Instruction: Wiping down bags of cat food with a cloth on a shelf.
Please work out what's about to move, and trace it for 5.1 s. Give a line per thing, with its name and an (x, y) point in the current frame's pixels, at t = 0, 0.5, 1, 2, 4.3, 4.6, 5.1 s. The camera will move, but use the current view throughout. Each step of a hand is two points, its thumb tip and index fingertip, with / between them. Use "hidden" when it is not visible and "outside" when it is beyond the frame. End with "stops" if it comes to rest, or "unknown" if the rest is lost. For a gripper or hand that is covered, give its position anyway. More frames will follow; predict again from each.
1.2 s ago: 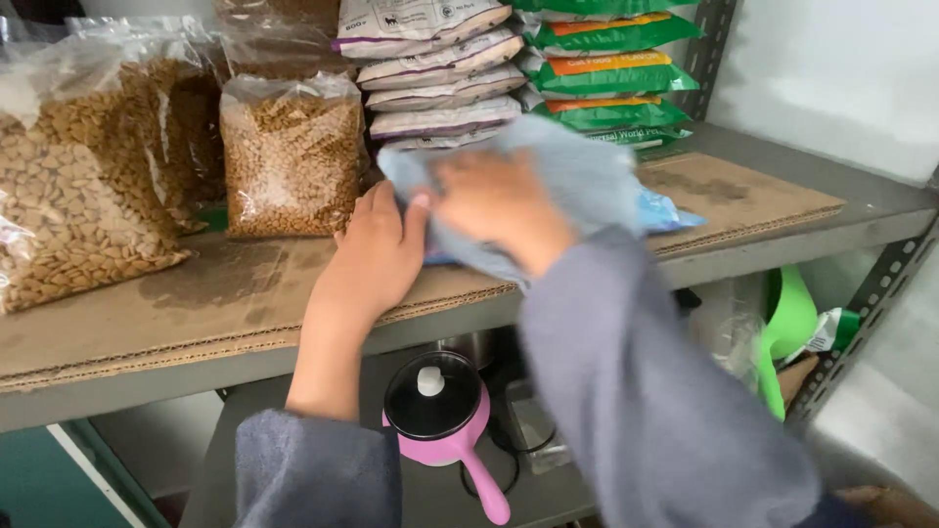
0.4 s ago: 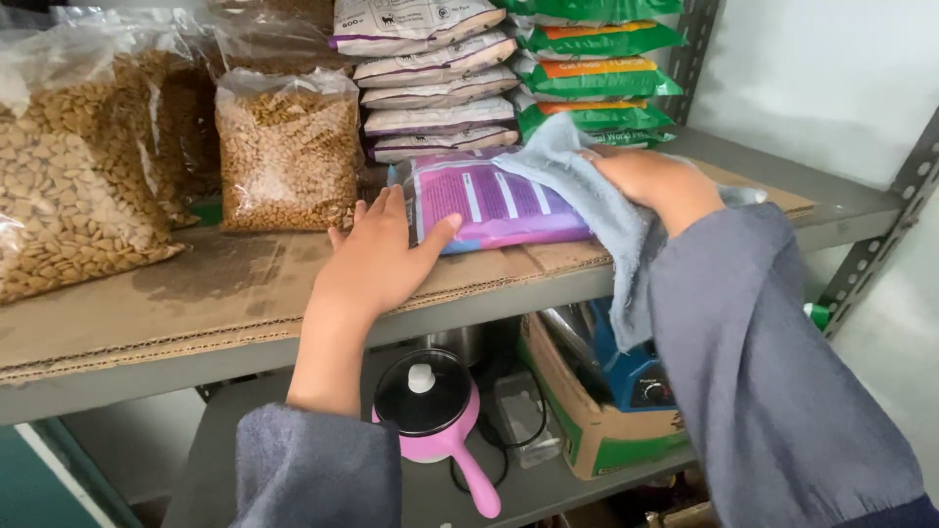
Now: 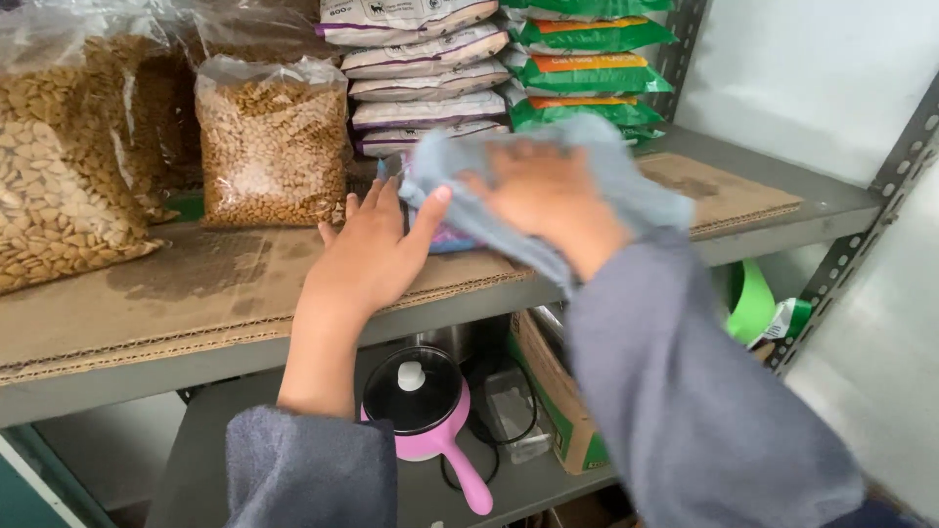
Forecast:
light blue cloth: (550, 183) (514, 184) (603, 191) (549, 183) (886, 344) outside outside
purple and blue cat food bag: (499, 205) (499, 205) (499, 205) (499, 205) (857, 132) (821, 198) (868, 183)
left hand: (449, 184)/(395, 187) (458, 195)/(389, 182) (470, 200)/(409, 182) (500, 210)/(416, 185) (780, 18)/(747, 41) (741, 163)/(731, 178) (820, 235)/(824, 174)
right hand: (466, 175)/(487, 148) (422, 160)/(439, 142) (578, 137)/(604, 145) (502, 149)/(504, 135) outside/(879, 174) outside outside

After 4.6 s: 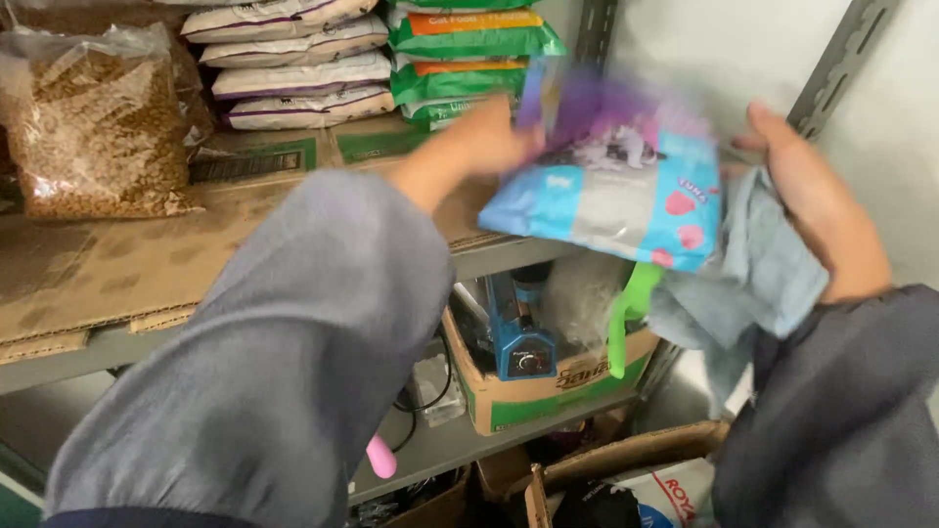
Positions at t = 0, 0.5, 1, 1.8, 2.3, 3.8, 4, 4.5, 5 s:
light blue cloth: (741, 279) (728, 356) (731, 219) (821, 125) (670, 123) (612, 107) (677, 95) (686, 158) (638, 98)
purple and blue cat food bag: (616, 169) (638, 155) (652, 120) (604, 114) (604, 114) (604, 114) (604, 114) (604, 114) (588, 99)
left hand: (547, 133)/(543, 147) (591, 207)/(603, 146) (659, 185)/(622, 136) (315, 166)/(270, 138) (321, 196)/(280, 158) (323, 199)/(293, 161) (324, 202)/(297, 163) stops
right hand: (756, 107)/(718, 141) (704, 231)/(720, 165) (727, 122)/(722, 102) outside (662, 45)/(646, 43) (610, 118)/(616, 120) (689, 93)/(670, 18) (640, 137)/(643, 112) (612, 111)/(620, 92)

